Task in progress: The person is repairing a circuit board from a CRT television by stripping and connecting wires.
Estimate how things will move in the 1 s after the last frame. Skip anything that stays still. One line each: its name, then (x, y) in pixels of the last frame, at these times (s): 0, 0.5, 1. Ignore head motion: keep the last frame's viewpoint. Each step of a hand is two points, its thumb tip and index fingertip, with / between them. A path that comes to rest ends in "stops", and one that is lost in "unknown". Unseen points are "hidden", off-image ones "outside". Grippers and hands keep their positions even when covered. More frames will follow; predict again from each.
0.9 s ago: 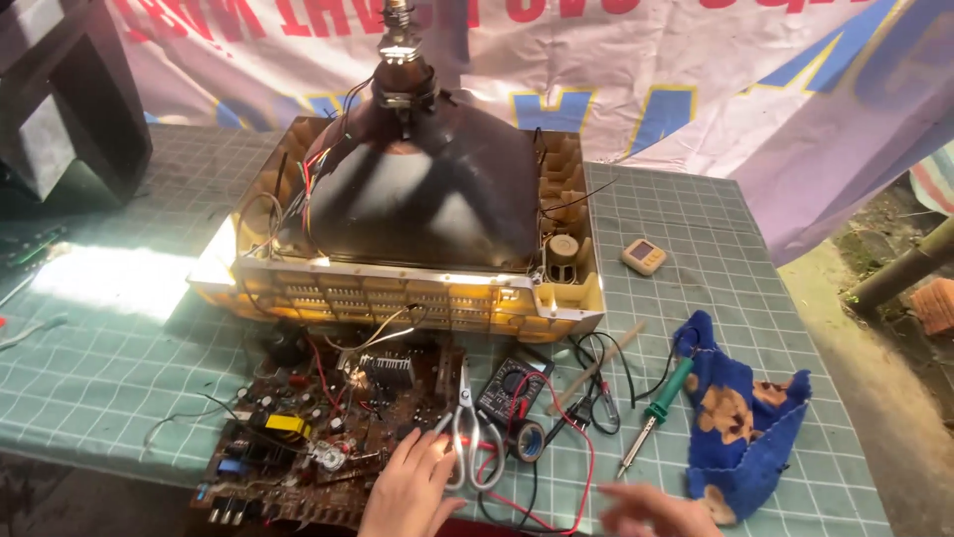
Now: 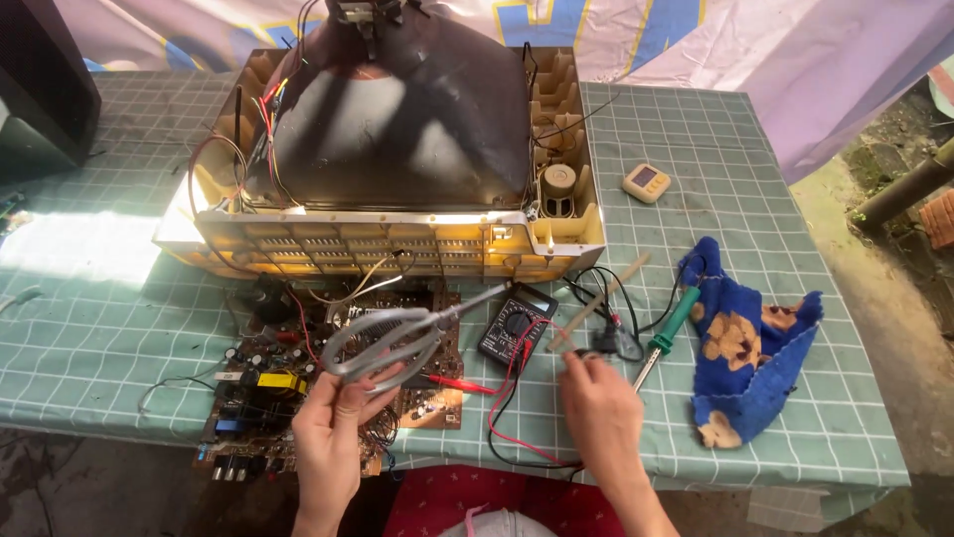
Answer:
gray-handled scissors: (405, 336) (544, 393) (702, 379)
roll of black electrical tape: (590, 359) (617, 351) (617, 351)
left hand: (356, 384)/(378, 377) (506, 444)/(522, 443) (549, 381)/(504, 308)
right hand: (570, 372)/(568, 357) (566, 429)/(536, 402) (711, 367)/(703, 392)

